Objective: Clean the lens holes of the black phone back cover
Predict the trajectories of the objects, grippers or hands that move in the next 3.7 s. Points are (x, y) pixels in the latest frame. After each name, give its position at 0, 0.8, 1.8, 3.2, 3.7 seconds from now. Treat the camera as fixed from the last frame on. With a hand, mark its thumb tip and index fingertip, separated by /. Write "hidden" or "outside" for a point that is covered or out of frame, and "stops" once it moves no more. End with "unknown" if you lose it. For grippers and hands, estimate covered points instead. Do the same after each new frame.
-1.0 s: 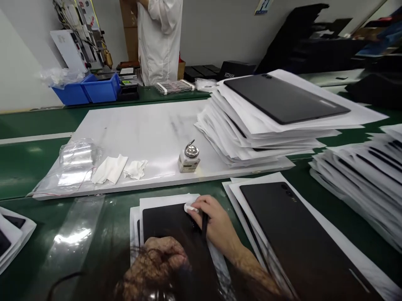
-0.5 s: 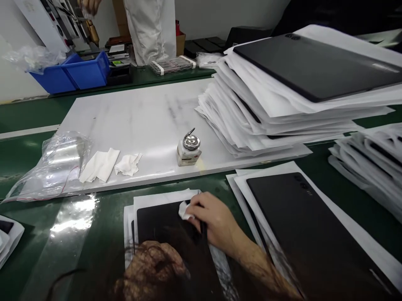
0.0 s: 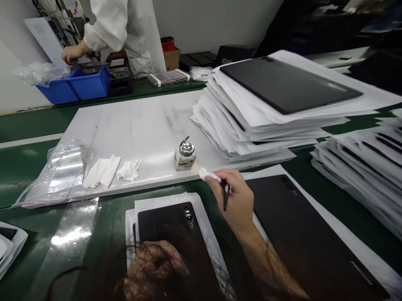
small white cleaning wipe: (207, 175) (189, 144) stops
black tweezers: (225, 195) (250, 252) (240, 254) (244, 261) (244, 263)
right hand: (204, 171)/(202, 176) (212, 251)/(219, 251) (213, 267)/(220, 262) (211, 272)/(220, 272) (214, 273)/(217, 270)

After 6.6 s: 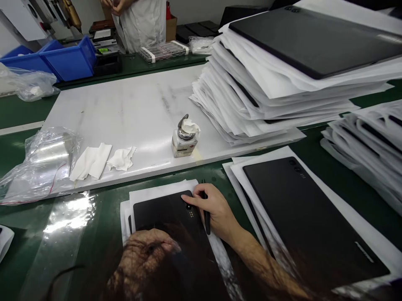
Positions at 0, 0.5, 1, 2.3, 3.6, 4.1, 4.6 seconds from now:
black tweezers: (206, 212) (212, 247) (240, 254) (225, 211) (233, 229) (210, 220) (206, 201)
clear plastic film sheet: (179, 269) (181, 271) (180, 278) (190, 279) (186, 280) hidden hidden
left hand: (168, 242)/(176, 249) (171, 243)/(172, 249) (174, 247)/(177, 246) (174, 249)/(177, 251) (169, 251)/(173, 251) unknown
right hand: (187, 200)/(179, 200) (190, 244)/(184, 211) (212, 240)/(197, 230) (202, 201)/(210, 207) (209, 206)/(202, 206) (190, 208)/(184, 204) (196, 190)/(194, 191)

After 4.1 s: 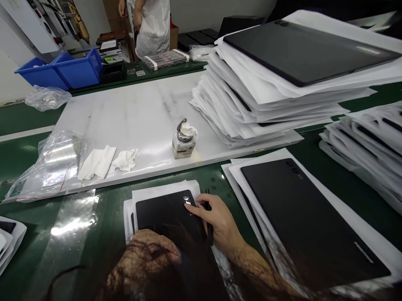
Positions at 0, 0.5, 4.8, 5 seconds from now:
black tweezers: (209, 219) (205, 201) (196, 137) (212, 149)
right hand: (190, 207)/(184, 204) (196, 190)/(194, 191) (178, 122)/(181, 128) (192, 135)/(187, 131)

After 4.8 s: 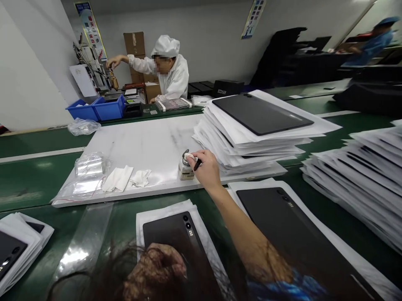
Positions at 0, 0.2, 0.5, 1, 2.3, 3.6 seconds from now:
black tweezers: (198, 164) (209, 173) (218, 235) (221, 246) (210, 220) (221, 244)
right hand: (185, 152)/(187, 157) (195, 162)/(191, 159) (197, 234)/(196, 241) (198, 247)/(201, 254) (192, 212)/(200, 222) (203, 252)/(205, 257)

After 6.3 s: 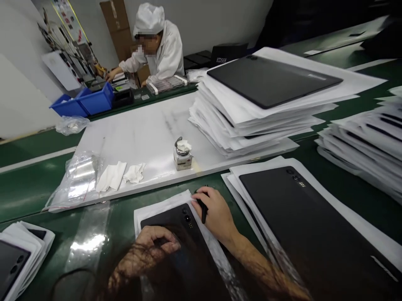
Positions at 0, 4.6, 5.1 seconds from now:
small white cleaning wipe: (184, 145) (191, 214) (190, 193)
black tweezers: (203, 207) (212, 226) (210, 211)
right hand: (194, 198)/(189, 198) (194, 213)/(185, 221) (195, 193)/(191, 197)

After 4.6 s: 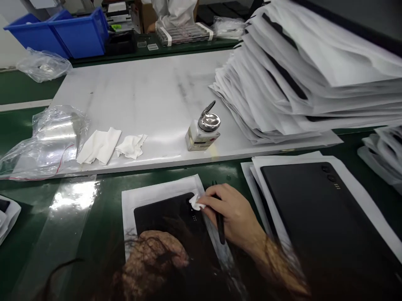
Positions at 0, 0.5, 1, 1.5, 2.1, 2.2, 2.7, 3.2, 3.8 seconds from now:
small white cleaning wipe: (196, 202) (201, 180) (203, 116) (210, 116) stops
black tweezers: (219, 217) (224, 204) (218, 127) (248, 246) (239, 239) (244, 243) (224, 203) (222, 204) (245, 222)
clear plastic film sheet: hidden hidden (177, 262) (177, 272) (179, 276) (179, 276) (179, 269) stops
right hand: (197, 200)/(186, 207) (207, 180)/(199, 183) (200, 110)/(200, 113) (210, 249)/(216, 243) (207, 246)/(217, 243) (210, 253)/(221, 249) (195, 194)/(207, 202) (195, 193)/(207, 203) (219, 220)/(227, 223)

